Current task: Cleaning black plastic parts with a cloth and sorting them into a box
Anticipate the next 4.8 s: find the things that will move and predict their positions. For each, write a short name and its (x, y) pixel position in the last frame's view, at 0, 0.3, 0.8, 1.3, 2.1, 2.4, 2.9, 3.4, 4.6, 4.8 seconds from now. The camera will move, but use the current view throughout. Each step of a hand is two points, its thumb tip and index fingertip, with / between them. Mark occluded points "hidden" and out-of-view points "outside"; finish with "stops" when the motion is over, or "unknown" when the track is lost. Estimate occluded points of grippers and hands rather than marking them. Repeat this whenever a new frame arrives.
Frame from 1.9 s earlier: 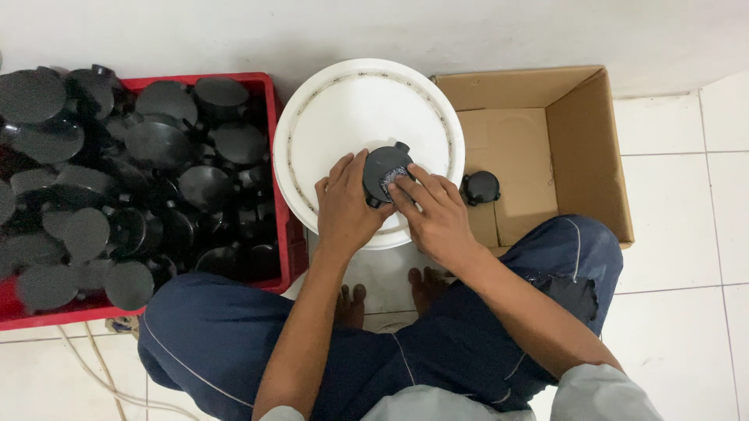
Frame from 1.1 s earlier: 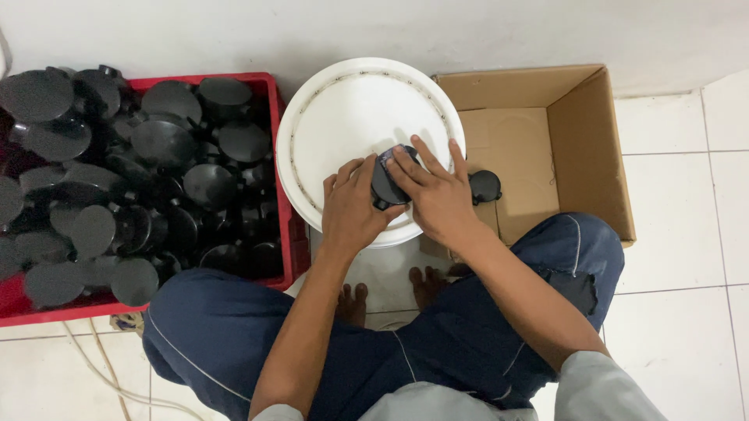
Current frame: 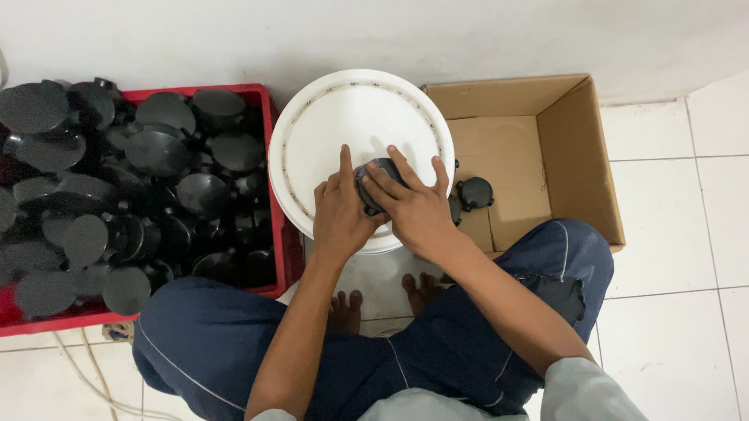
small patterned blue cloth: (372, 173) (386, 184) (392, 186) (392, 186) (367, 174) (391, 174) (384, 176) (391, 170) (395, 170) (397, 164)
left hand: (389, 215)/(344, 150) (392, 217)/(345, 147) (395, 218)/(347, 147) (392, 217)/(346, 148) (373, 212)/(349, 158) (385, 215)/(353, 157) (388, 217)/(351, 158) (390, 215)/(360, 162) (390, 213)/(360, 166) (389, 208)/(361, 167)
right hand: (396, 200)/(364, 182) (415, 212)/(384, 192) (417, 209)/(390, 192) (419, 210)/(387, 192) (361, 225)/(357, 188) (390, 207)/(388, 175) (384, 212)/(379, 179) (386, 211)/(385, 175) (389, 213)/(392, 176) (389, 204)/(395, 166)

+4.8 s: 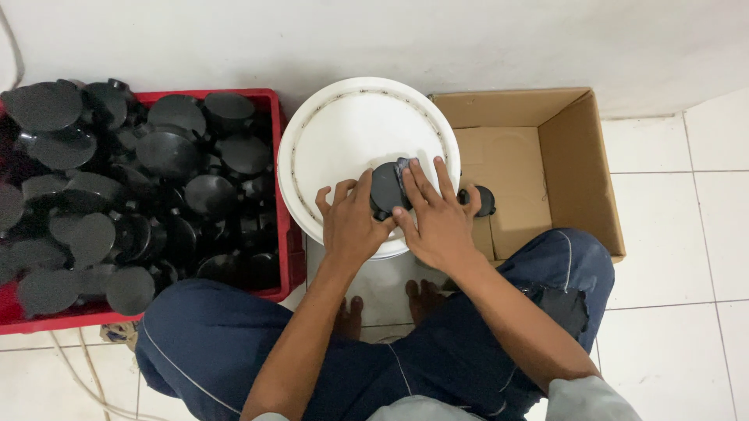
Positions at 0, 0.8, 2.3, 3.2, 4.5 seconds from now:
round black plastic part: (392, 189) (388, 187) (371, 177) (505, 178) hidden
small patterned blue cloth: (405, 171) (374, 195) (419, 184) stops
left hand: (397, 214)/(371, 173) (381, 211)/(350, 158) (339, 163)/(379, 175) (498, 198)/(486, 187) (463, 191)/(460, 176)
right hand: (398, 210)/(404, 173) (377, 241)/(369, 204) (416, 192)/(416, 149) (521, 187)/(515, 186) (466, 163)/(471, 144)

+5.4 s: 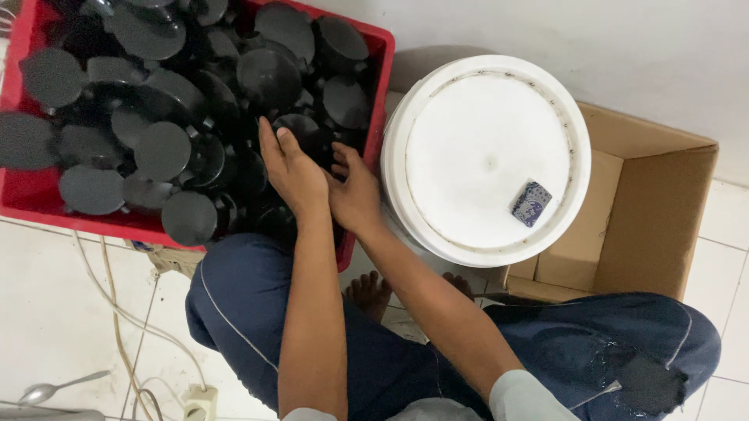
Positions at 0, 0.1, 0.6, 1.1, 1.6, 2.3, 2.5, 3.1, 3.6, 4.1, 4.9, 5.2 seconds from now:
small patterned blue cloth: (531, 203) (531, 203) (531, 203) (531, 203) (553, 214) (553, 208) (550, 208) (549, 205) (547, 198) (545, 210) stops
round black plastic part: (298, 132) (298, 132) (311, 144) (435, 177) (513, 189) stops
open cardboard box: (603, 210) (603, 210) (603, 210) (603, 210) (603, 210) (603, 210) (603, 210) (603, 210) (603, 210) (603, 210) (603, 210) (623, 205)
left hand: (277, 130)/(258, 117) (280, 128)/(260, 120) (294, 152)/(273, 134) (422, 187)/(402, 157) (518, 200)/(510, 162) (510, 200)/(501, 177) (510, 202)/(501, 178) (515, 198)/(507, 177) (499, 199)/(496, 170) (523, 210)/(524, 184) (676, 244)/(682, 227) (627, 204)/(612, 177)
right hand: (320, 169)/(336, 144) (319, 161)/(337, 137) (333, 166)/(342, 147) (488, 214)/(508, 173) (551, 240)/(582, 206) (549, 240)/(575, 220) (547, 243)/(576, 220) (551, 235)/(561, 217) (548, 227)/(555, 213) (632, 258)/(660, 235) (732, 231)/(744, 221) (710, 267)/(739, 262)

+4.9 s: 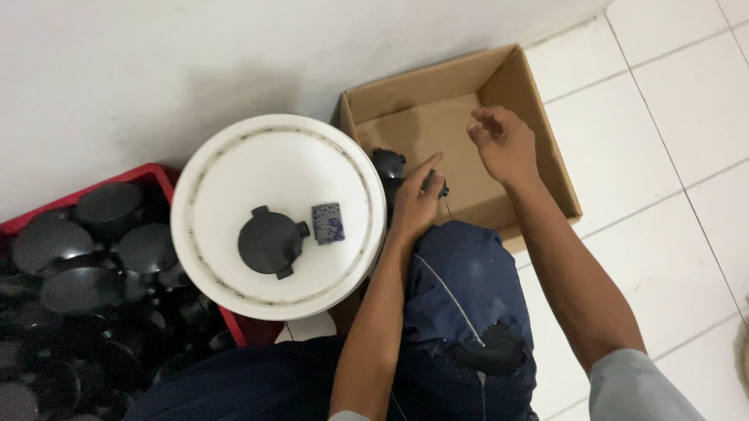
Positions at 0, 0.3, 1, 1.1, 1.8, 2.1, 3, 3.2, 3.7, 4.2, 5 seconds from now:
small patterned blue cloth: (328, 223) (328, 223) (328, 223) (328, 223) (328, 223) (328, 223) (328, 218) (340, 193) (311, 201) (298, 203) (312, 222)
round black plastic part: (269, 242) (269, 242) (269, 242) (269, 242) (269, 242) (269, 242) (277, 236) (288, 227) (305, 215) stops
open cardboard box: (456, 152) (439, 139) (437, 142) (440, 140) (447, 142) (454, 154) stops
left hand: (440, 171)/(441, 151) (406, 157)/(386, 142) (392, 162)/(358, 155) (397, 162)/(360, 153) (408, 176)/(379, 165) (474, 196)/(475, 173) (282, 270)/(239, 206) (291, 266)/(261, 201) (313, 257)/(280, 190) (312, 258)/(270, 198) (311, 256)/(261, 201)
right hand: (473, 127)/(477, 113) (532, 139)/(546, 120) (543, 132)/(540, 111) (546, 133)/(542, 108) (527, 149)/(542, 111) (471, 135)/(464, 111) (333, 225)/(328, 213) (333, 210)/(324, 183) (315, 214)/(295, 213) (303, 230)/(287, 222) (319, 253)/(299, 242)

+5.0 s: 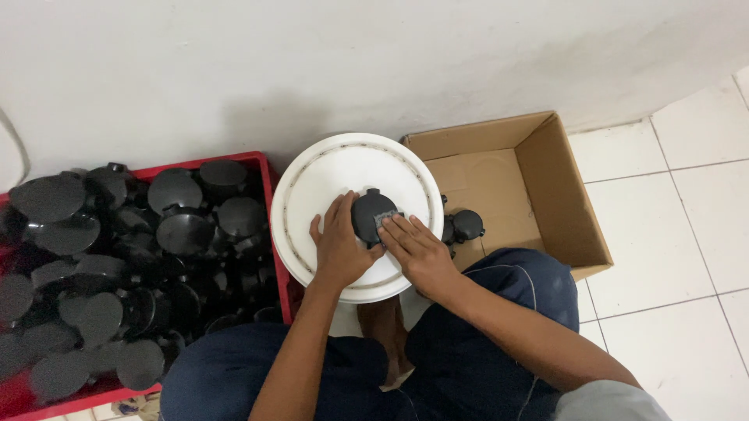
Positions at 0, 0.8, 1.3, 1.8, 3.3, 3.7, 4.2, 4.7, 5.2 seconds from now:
small patterned blue cloth: (386, 221) (388, 203) (385, 210) (391, 201) (383, 207) (384, 199) (383, 204) (385, 209) (387, 211)
right hand: (391, 244)/(378, 231) (392, 224)/(378, 211) (402, 232)/(380, 219) (408, 223)/(385, 209) (395, 232)/(380, 217) (397, 222)/(380, 209) (396, 227)/(379, 213) (400, 232)/(380, 221) (404, 233)/(381, 222)

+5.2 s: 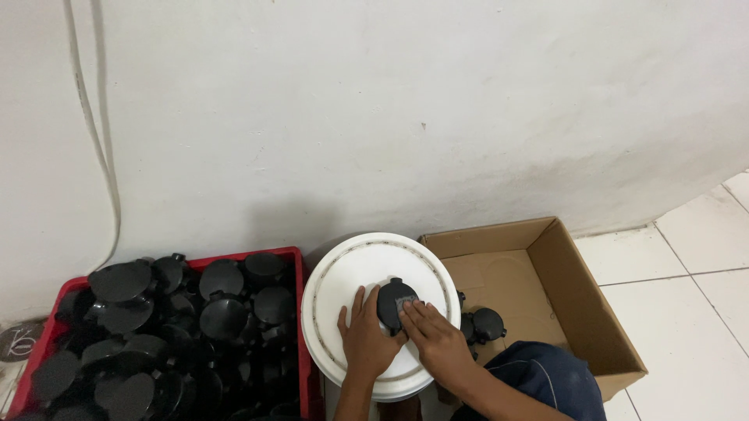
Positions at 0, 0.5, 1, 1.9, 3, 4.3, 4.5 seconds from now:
left hand: (407, 332)/(378, 288) (409, 330)/(378, 288) (405, 330)/(376, 287) (406, 337)/(381, 288) (403, 337)/(380, 290) (407, 335)/(364, 282) (406, 341)/(368, 283)
right hand: (421, 326)/(400, 314) (419, 336)/(405, 321) (415, 332)/(404, 318) (418, 316)/(401, 297) (427, 322)/(402, 302) (408, 333)/(393, 319) (405, 327)/(392, 311)

